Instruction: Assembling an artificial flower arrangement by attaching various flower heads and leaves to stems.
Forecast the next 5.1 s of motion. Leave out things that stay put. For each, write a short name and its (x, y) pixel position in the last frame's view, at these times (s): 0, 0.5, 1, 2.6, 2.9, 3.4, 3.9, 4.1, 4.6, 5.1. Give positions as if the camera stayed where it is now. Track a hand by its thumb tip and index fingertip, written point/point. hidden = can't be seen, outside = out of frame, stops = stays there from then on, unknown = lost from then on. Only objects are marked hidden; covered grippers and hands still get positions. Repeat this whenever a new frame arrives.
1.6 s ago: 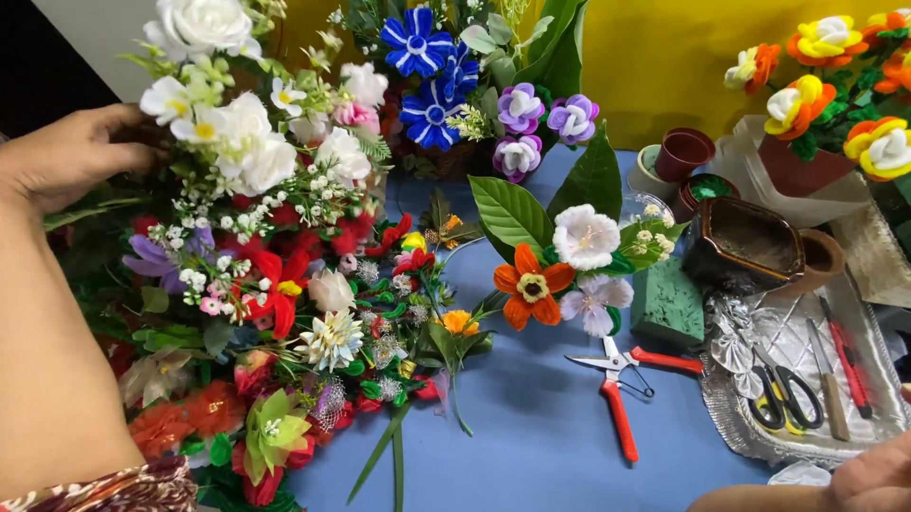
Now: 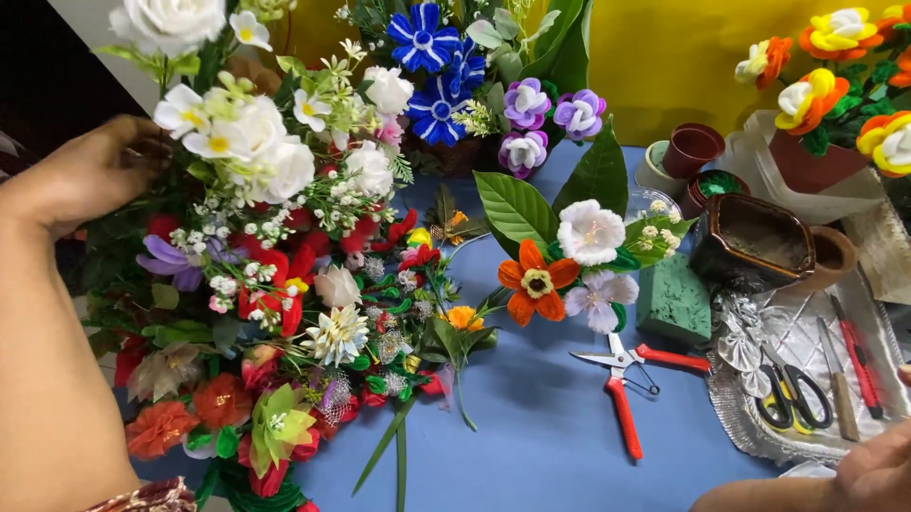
white rose bouquet: (239, 117) (271, 101) (277, 67) (309, 117) (308, 111) (324, 114) (324, 114) (334, 106) (326, 101) (335, 111)
baby's breath sprig: (249, 239) (238, 197) (151, 72) (196, 281) (155, 256) (91, 14) (191, 31) (258, 53) (239, 57) hidden
large dark green leaf: hidden hidden hidden hidden hidden (88, 217) (88, 217) (88, 217) (155, 27) (223, 43)
left hand: (156, 172)/(168, 141) (171, 172)/(153, 136) (154, 118)/(136, 116) (182, 189)/(209, 161) (177, 175)/(195, 148) (60, 108)/(84, 114) (168, 154)/(157, 121) (224, 145)/(184, 109) (176, 103)/(153, 102) (182, 107)/(170, 105)

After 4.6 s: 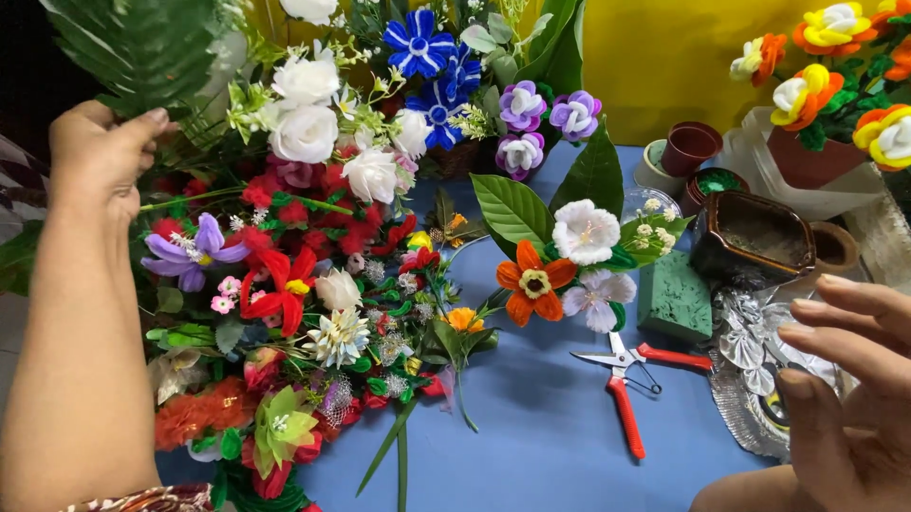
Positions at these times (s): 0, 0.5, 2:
baby's breath sprig: (221, 71) hidden (161, 93)
large dark green leaf: (135, 46) (206, 58) (74, 239)
left hand: (167, 116)/(144, 116) (173, 120)/(161, 118) (251, 244)/(238, 221)
right hand: (797, 365)/(799, 331) (791, 371)/(796, 335) (770, 383)/(775, 339)

